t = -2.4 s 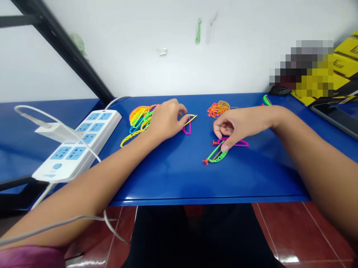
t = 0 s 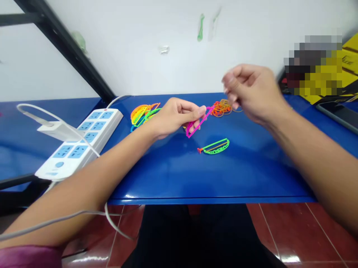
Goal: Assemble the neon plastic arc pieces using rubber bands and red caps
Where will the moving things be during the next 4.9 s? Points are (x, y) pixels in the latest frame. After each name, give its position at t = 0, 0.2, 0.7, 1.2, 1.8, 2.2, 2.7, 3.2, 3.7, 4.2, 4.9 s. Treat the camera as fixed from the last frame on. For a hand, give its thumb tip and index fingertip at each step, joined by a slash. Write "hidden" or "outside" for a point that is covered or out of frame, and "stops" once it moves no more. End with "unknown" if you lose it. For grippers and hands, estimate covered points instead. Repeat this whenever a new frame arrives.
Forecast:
magenta plastic arc piece: (198, 123) (198, 121) (199, 108) (201, 108) (200, 111) (200, 110) (205, 105) (202, 99) (203, 103) (204, 106) (203, 109)
small red cap: (224, 80) (233, 77) hidden hidden hidden hidden hidden hidden hidden hidden hidden
left hand: (217, 111)/(200, 126) (213, 101)/(200, 121) (209, 101)/(202, 108) (210, 102)/(200, 104) (210, 102)/(200, 105) (210, 102)/(201, 105) (210, 109)/(201, 113) (207, 102)/(197, 108) (209, 106)/(199, 112) (209, 109)/(199, 114) (208, 112)/(200, 118)
right hand: (221, 76)/(227, 85) (229, 78)/(235, 81) (204, 101)/(209, 108) (195, 109)/(209, 113) (196, 109)/(208, 115) (196, 110)/(208, 115) (203, 102)/(213, 109) (202, 111)/(207, 115) (204, 103)/(211, 115) (203, 103)/(210, 113) (201, 108)/(211, 114)

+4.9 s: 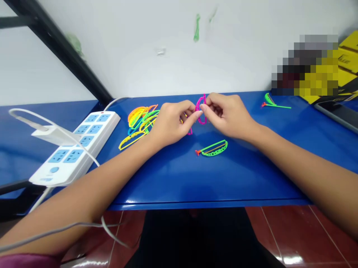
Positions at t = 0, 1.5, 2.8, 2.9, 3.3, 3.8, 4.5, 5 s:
magenta plastic arc piece: (201, 110) (202, 111) (202, 111) (202, 112) (202, 110) (204, 117) (202, 122) (203, 124)
pile of neon plastic arc pieces: (140, 124) (140, 124) (140, 124) (140, 124) (140, 124) (140, 124) (140, 124) (151, 118)
left hand: (207, 114)/(198, 119) (203, 112)/(192, 126) (204, 112)/(191, 126) (204, 112)/(191, 126) (203, 112)/(191, 126) (180, 95)/(174, 96) (174, 97)/(166, 95) (161, 130)/(144, 106)
right hand: (199, 109)/(209, 115) (202, 106)/(209, 118) (201, 106)/(207, 118) (201, 107)/(208, 118) (200, 107)/(208, 118) (199, 107)/(208, 121) (198, 119)/(204, 124) (193, 139)/(191, 114)

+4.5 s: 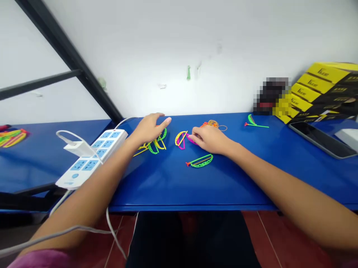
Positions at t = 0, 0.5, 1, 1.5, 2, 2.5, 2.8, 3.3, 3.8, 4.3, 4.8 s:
magenta plastic arc piece: (193, 139) (193, 141) (184, 143) hidden hidden hidden hidden hidden hidden hidden hidden
green arc piece with red cap: (201, 162) (201, 162) (190, 158) hidden hidden hidden hidden hidden hidden hidden hidden
pile of neon plastic arc pieces: (153, 141) (153, 139) (165, 141) (176, 148) (178, 144) (180, 143) (181, 145) (181, 145) (180, 142) stops
left hand: (171, 120)/(165, 117) (160, 145)/(148, 126) (171, 156)/(163, 129) (184, 163)/(178, 132) (182, 163)/(174, 130) (188, 164)/(186, 127) (187, 163)/(184, 127) (185, 160)/(183, 129) stops
right hand: (190, 137)/(195, 141) (184, 153)/(184, 133) (175, 151)/(174, 138) (176, 144)/(173, 141) (178, 145)/(178, 133) (172, 159)/(172, 134) (175, 159)/(174, 134) (177, 154)/(175, 133) (178, 151)/(177, 132) stops

